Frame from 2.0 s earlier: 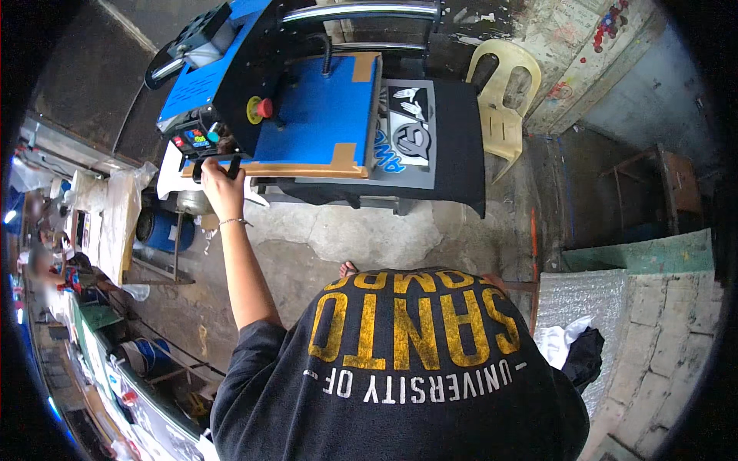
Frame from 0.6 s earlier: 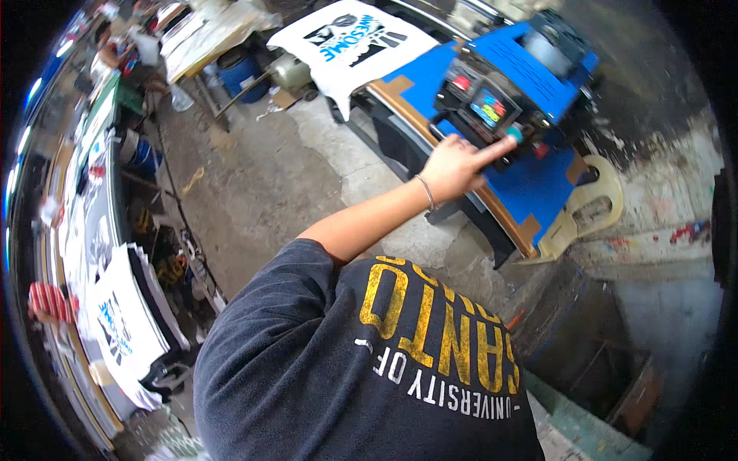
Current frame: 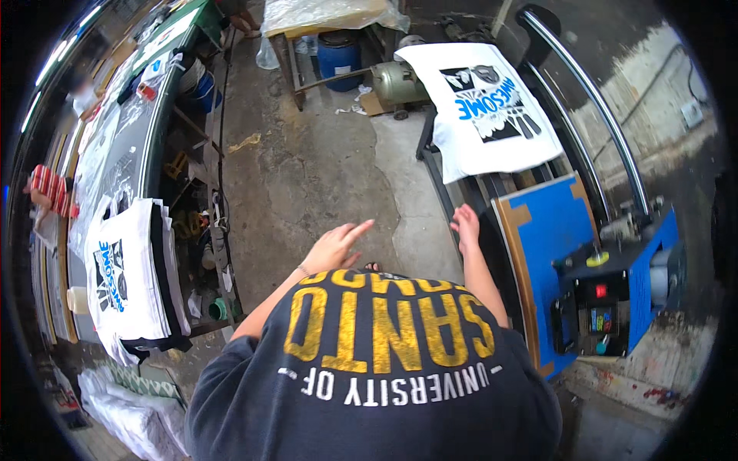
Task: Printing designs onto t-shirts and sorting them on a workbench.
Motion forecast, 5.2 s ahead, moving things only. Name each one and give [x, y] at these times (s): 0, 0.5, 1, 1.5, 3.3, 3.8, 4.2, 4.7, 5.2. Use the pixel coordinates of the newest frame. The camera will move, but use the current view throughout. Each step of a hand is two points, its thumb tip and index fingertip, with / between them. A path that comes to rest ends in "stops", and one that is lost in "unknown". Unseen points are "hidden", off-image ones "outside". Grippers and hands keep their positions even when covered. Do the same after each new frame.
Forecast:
white AWESOME print t-shirt: [487, 106] [478, 98] outside [195, 101] [94, 286] [58, 302] [83, 305] [69, 309] [76, 308]
left hand: [360, 256]/[370, 225] [312, 217]/[309, 201] [300, 123]/[295, 113] [145, 197]/[144, 198] [110, 376]/[115, 368] unknown
right hand: [457, 211]/[461, 207] [491, 130]/[490, 136] outside [199, 41]/[195, 49] [63, 143]/[66, 154] [57, 131]/[56, 133] [32, 211]/[35, 203] [97, 229]/[97, 222] [104, 230]/[111, 222]

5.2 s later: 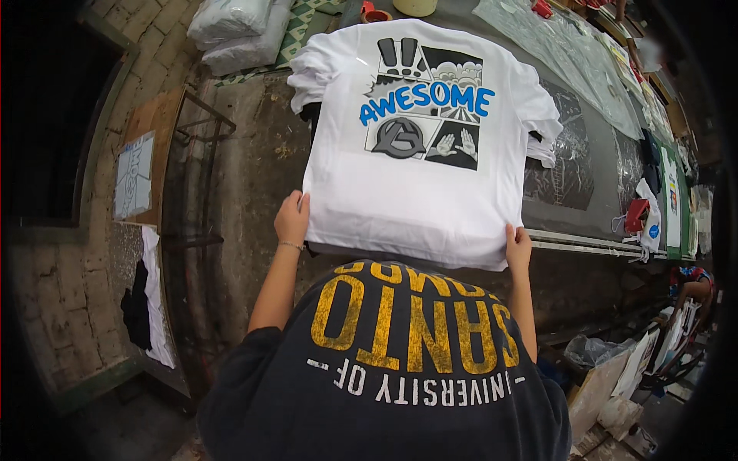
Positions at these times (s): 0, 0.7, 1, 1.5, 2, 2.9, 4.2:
white AWESOME print t-shirt: [421, 133] [421, 153] [421, 151] [439, 152] stops
black t-shirt: [137, 307] [137, 307] [137, 307] [137, 307] [137, 307] [153, 331] [106, 314]
left hand: [306, 196]/[301, 200] [304, 203]/[301, 210] [308, 220]/[305, 223] [283, 338]/[285, 339] [297, 393]/[300, 393] [204, 359]/[208, 358] [95, 304]/[92, 300]
right hand: [506, 226]/[511, 238] [512, 225]/[515, 235] [514, 239]/[519, 241] [353, 259]/[348, 247] [219, 296]/[214, 295] [175, 298]/[173, 296] [105, 304]/[97, 292]

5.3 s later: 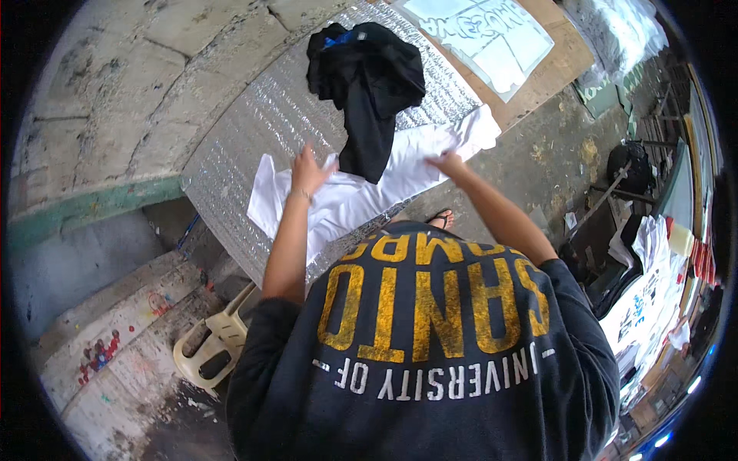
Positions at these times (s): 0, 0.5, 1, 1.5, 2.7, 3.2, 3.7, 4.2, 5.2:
white t-shirt with small blue logo: [375, 184] [448, 216] [540, 414] [546, 434] [596, 444] [624, 405] [655, 399] [627, 389] [629, 386]
red tape dispenser: hidden [605, 396] [605, 396] [605, 396] [605, 396] [605, 396] [605, 396] [605, 396] [609, 423]
left hand: [336, 162]/[308, 136] [393, 189]/[385, 155] [522, 326]/[534, 327] [610, 407]/[614, 409] outside unknown
right hand: [421, 155]/[444, 144] [506, 197]/[492, 196] [520, 458]/[535, 448] outside outside [639, 439]/[640, 435] [630, 448]/[637, 442] [606, 409]/[606, 408] [609, 425]/[609, 424]

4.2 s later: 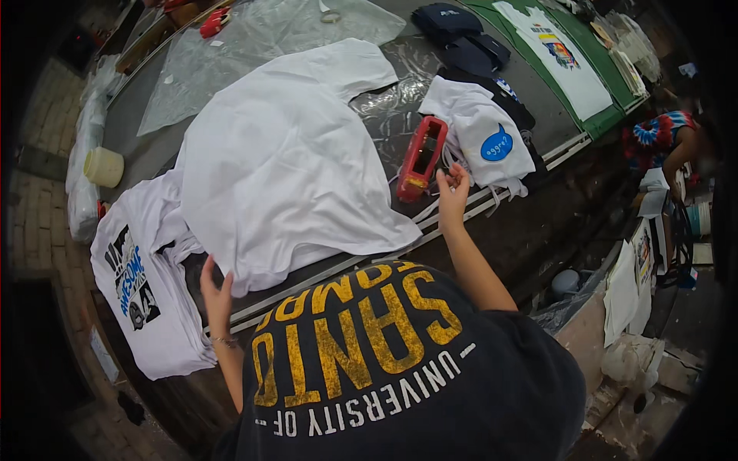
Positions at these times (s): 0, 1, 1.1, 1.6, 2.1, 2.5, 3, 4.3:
white t-shirt with small blue logo: [288, 167] [298, 153] [293, 159] [289, 173] [289, 177] [268, 148] [204, 36] [311, 167]
red tape dispenser: [422, 158] [514, 119] [543, 110] [553, 127] [548, 122] stops
light purple cord: [407, 188] [407, 188] [407, 188] [407, 188] [406, 181] [376, 184] [376, 184] [545, 90]
left hand: [233, 272]/[216, 253] [312, 216]/[299, 198] [279, 231]/[264, 218] [233, 279]/[220, 294] [227, 259]/[233, 273] [153, 193]/[163, 187] [58, 104]/[68, 92] [233, 251]/[233, 258]
right hand: [427, 172]/[442, 158] [517, 120]/[526, 106] [539, 106]/[550, 100] [548, 120]/[549, 122] [410, 163]/[420, 158] [386, 83]/[386, 88] outside [584, 35]/[582, 43]

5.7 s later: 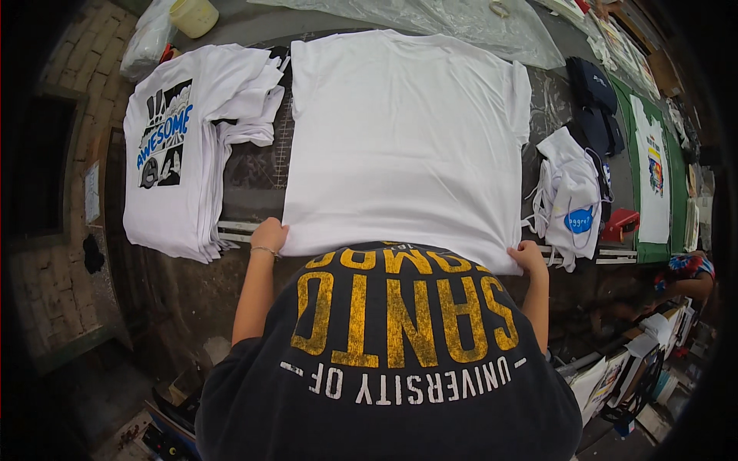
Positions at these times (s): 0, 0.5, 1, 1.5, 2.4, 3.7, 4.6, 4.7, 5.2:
white t-shirt with small blue logo: [404, 144] [406, 145] [408, 157] [408, 169] [400, 153] [404, 146] [401, 147] [401, 144] [396, 152]
left hand: [286, 223]/[275, 225] [287, 79]/[284, 79] [343, 62]/[333, 56] [277, 48]/[277, 55] [247, 45]/[244, 40] [297, 194]/[287, 183] [382, 160]/[380, 135] [382, 144]/[381, 121] [373, 102]/[373, 78]
right hand: [510, 248]/[520, 253] [531, 108]/[539, 112] [523, 104]/[526, 108] [568, 109]/[565, 103] [568, 102]/[572, 98] [514, 212]/[525, 199] [413, 169]/[417, 145] [400, 162]/[402, 137] [425, 116]/[418, 96]

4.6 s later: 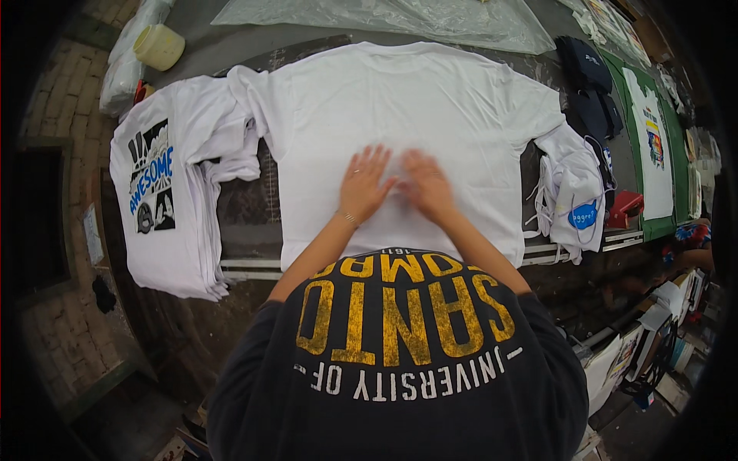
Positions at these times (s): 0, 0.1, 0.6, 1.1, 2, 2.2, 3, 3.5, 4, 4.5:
white t-shirt with small blue logo: [401, 156] [401, 152] [396, 161] [393, 157] [379, 154] [372, 149] [365, 156] [361, 145] stops
left hand: [385, 179]/[379, 152] [381, 160]/[378, 135] [366, 114]/[362, 88] [373, 137]/[366, 112] [286, 205]/[265, 189] [276, 225]/[255, 216] [270, 290]/[271, 286] [255, 308]/[258, 305] [307, 368]/[311, 369] [266, 349]/[270, 350]
right hand: [417, 184]/[419, 158] [403, 177]/[402, 150] [423, 123]/[413, 102] [413, 139]/[431, 116] [449, 193]/[477, 175] [456, 198]/[482, 180] [403, 264]/[406, 265] [361, 133]/[365, 128] [383, 106]/[388, 103] [157, 221]/[164, 223]

